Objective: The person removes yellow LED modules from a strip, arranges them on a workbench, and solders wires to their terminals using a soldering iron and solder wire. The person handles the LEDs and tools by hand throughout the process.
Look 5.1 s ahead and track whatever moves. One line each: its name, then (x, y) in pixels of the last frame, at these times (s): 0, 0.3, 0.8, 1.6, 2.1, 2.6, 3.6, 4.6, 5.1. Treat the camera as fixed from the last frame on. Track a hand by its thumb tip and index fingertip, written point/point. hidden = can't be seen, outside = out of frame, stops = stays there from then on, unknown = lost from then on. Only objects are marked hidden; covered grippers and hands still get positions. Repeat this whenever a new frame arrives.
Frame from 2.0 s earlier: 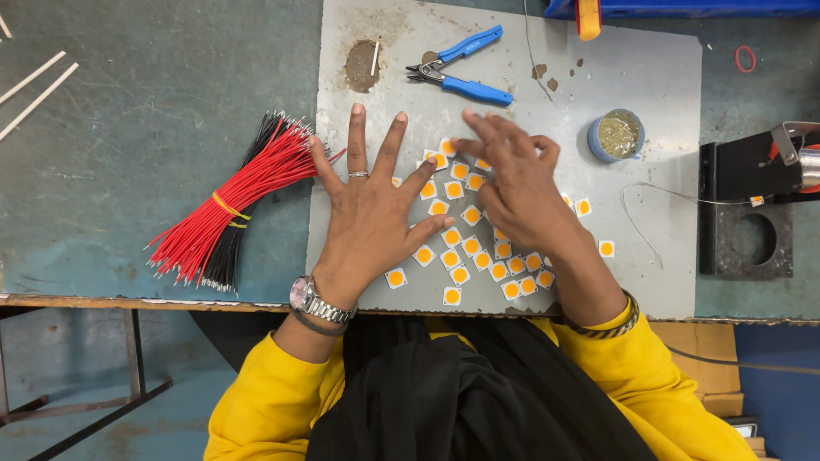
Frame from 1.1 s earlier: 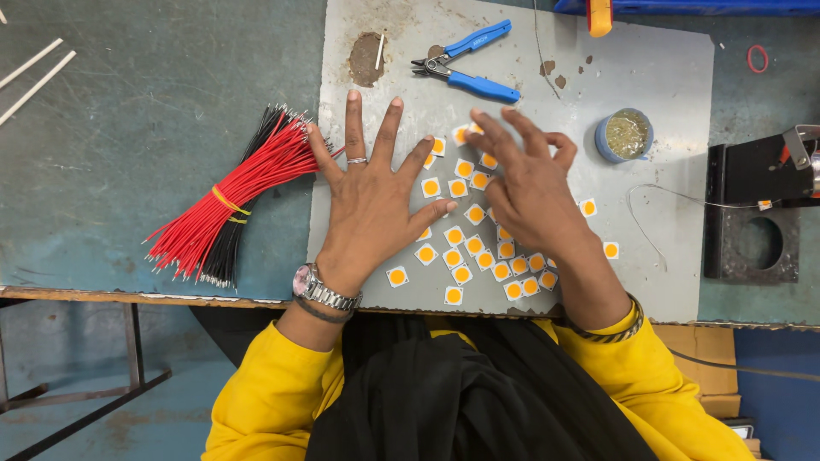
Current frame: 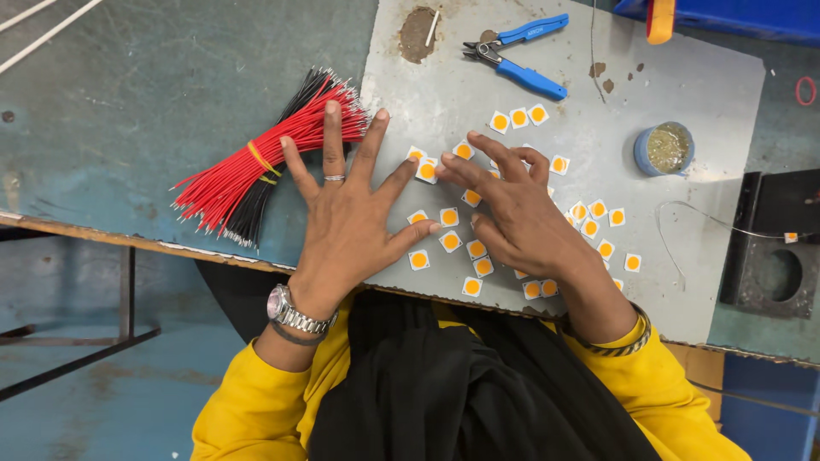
yellow LED module: (416, 156) (415, 152) (396, 146) (449, 160) stops
left hand: (435, 227)/(409, 164) (439, 228)/(424, 165) (438, 215)/(397, 147) (427, 243)/(410, 192) (430, 244)/(399, 181) (415, 197)/(401, 172) (471, 240)/(455, 153) (444, 327)/(456, 267) unknown
right hand: (483, 225)/(446, 158) (487, 224)/(447, 159) (468, 221)/(431, 151) (479, 214)/(445, 140) (473, 232)/(429, 164) (470, 234)/(434, 157) (494, 189)/(497, 125) (606, 76)/(599, 65) (659, 136)/(664, 104)

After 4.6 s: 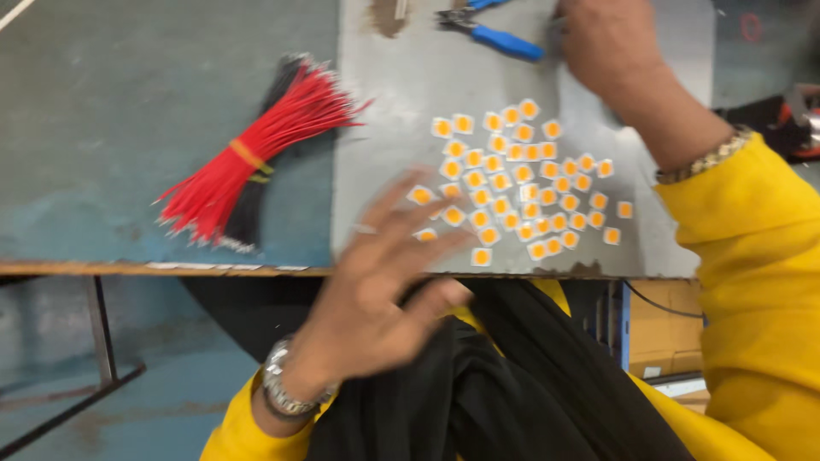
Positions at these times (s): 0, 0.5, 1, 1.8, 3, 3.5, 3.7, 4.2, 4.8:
blue soldering iron: hidden hidden hidden hidden outside outside outside (767, 213) (772, 215)
length of thin solder wire: hidden hidden hidden (563, 148) hidden (475, 34) stops
right hand: (571, 33)/(563, 22) (626, 86)/(626, 54) (626, 133)/(630, 104) (585, 165)/(595, 160) outside outside outside (720, 182)/(726, 198) (744, 188)/(747, 206)

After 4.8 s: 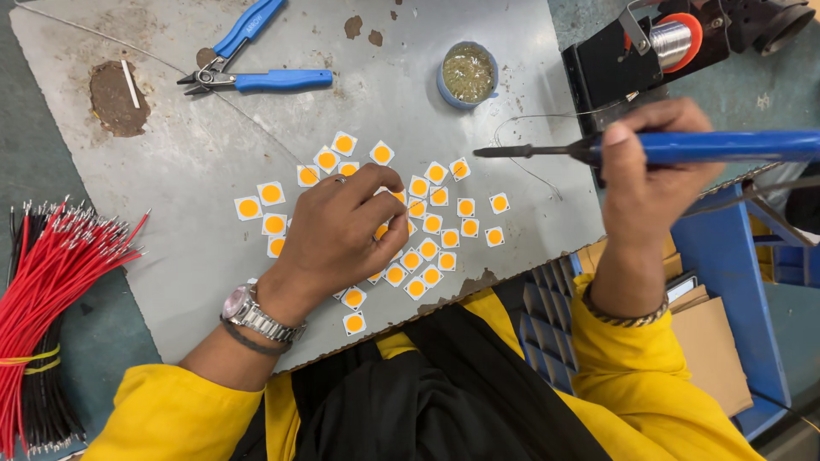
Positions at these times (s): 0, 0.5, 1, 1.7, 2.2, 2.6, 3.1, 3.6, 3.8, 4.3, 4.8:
blue soldering iron: (651, 149) (632, 165) (629, 173) (621, 157) (629, 161) (602, 157) (612, 154) (585, 158) (576, 160) (613, 182) (602, 184)
length of thin solder wire: (220, 100) (227, 104) (227, 105) (227, 108) (219, 108) (220, 108) (217, 109) (219, 110) (222, 114) (233, 119) (240, 120)
left hand: (401, 215)/(390, 217) (399, 223)/(388, 224) (397, 220)/(387, 222) (390, 211)/(382, 210) (378, 208)/(367, 207) (371, 210)/(361, 205) (358, 206)/(347, 200) (355, 207)/(347, 202) (355, 206)/(345, 201) (368, 216)/(359, 214) (369, 217)/(361, 215)
right hand: (613, 129)/(626, 144) (587, 145)/(601, 158) (582, 151)/(598, 159) (575, 141)/(589, 154) (588, 138)/(608, 145) (550, 144)/(567, 155) (552, 141)/(575, 142) (530, 146)/(550, 153) (521, 149)/(540, 157) (554, 163)/(573, 169) (548, 171)/(564, 178)

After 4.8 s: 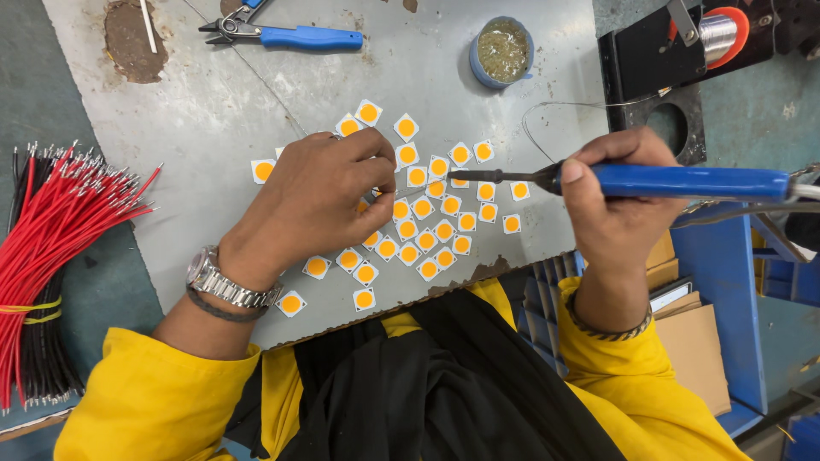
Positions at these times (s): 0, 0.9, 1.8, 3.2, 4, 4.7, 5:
blue soldering iron: (625, 181) (639, 176) (650, 179) (655, 196) (655, 199) (670, 214) (661, 222)
length of thin solder wire: (260, 79) (267, 82) (276, 87) (295, 98) (302, 104) stops
left hand: (385, 194)/(376, 191) (397, 194)/(389, 191) (412, 202)/(404, 199) (434, 204)/(425, 198) (448, 227)/(436, 223) stops
right hand: (572, 162)/(586, 171) (582, 156)/(604, 160) (604, 156)/(624, 164) (604, 175)/(624, 183) (602, 180)/(621, 185) (632, 188)/(648, 196) (616, 203)/(631, 205)

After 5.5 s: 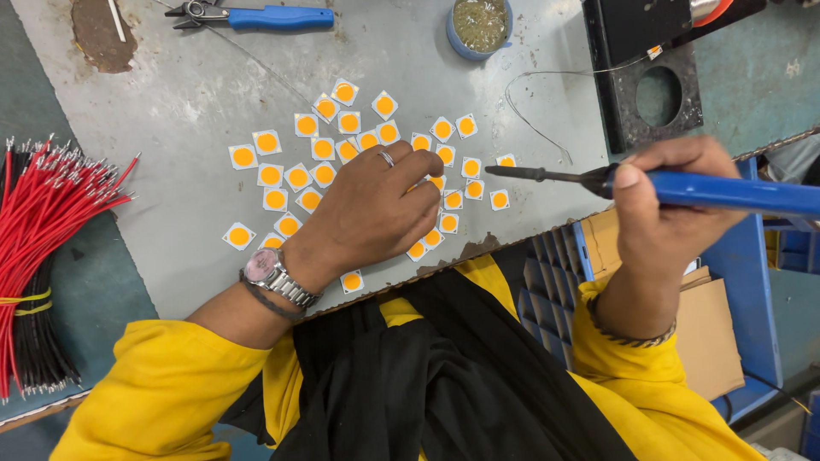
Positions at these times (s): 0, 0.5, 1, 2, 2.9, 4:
blue soldering iron: (666, 187) (646, 189) (683, 183) (657, 176) (679, 193) (680, 202)
length of thin solder wire: (284, 87) (284, 87) (283, 80) (279, 66) (281, 66) (290, 73)
left hand: (432, 205)/(420, 206) (429, 206)/(418, 202) (432, 196)/(424, 190) (452, 197)/(443, 191) (460, 203)/(462, 194) (452, 218)/(449, 210)
right hand: (623, 165)/(642, 171) (597, 168)/(610, 171) (653, 160)/(675, 167) (604, 157)/(615, 163) (634, 168)/(652, 178) (634, 181)/(652, 185)

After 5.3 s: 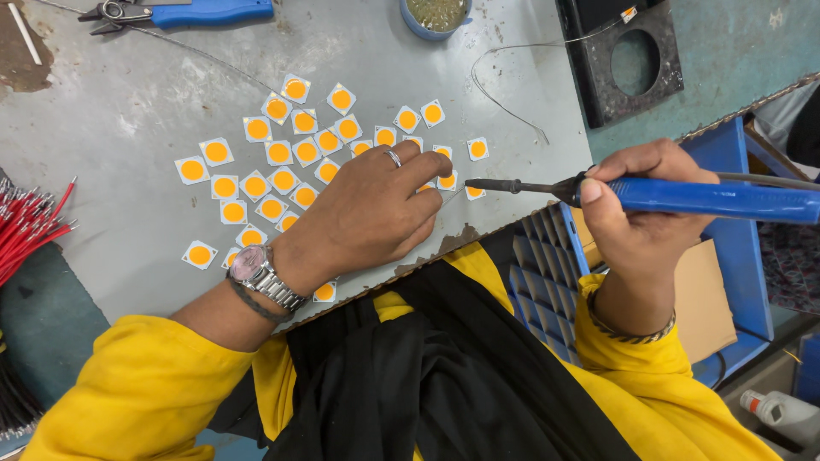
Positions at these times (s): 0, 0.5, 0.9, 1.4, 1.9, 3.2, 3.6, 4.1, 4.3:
blue soldering iron: (643, 195) (657, 194) (635, 202) (671, 200) (661, 207) (676, 201) (634, 198) (616, 193) (630, 193)
length of thin solder wire: (243, 74) (242, 76) (243, 75) (244, 79) (255, 80) (145, 139) (173, 141) (181, 145) (181, 146)
left hand: (428, 215)/(417, 209) (423, 214)/(414, 205) (418, 214)/(412, 202) (432, 226)/(422, 218) (437, 221)/(435, 210) (352, 275)/(339, 268) (407, 249)/(400, 240) (413, 237)/(405, 230) (411, 246)/(402, 240)
right hand: (589, 177)/(604, 180) (604, 174)/(622, 179) (579, 184)/(597, 184) (630, 177)/(647, 182) (614, 187)/(629, 192) (636, 181)/(654, 190) (583, 180)/(601, 182) (567, 184)/(581, 177) (577, 179)/(595, 177)

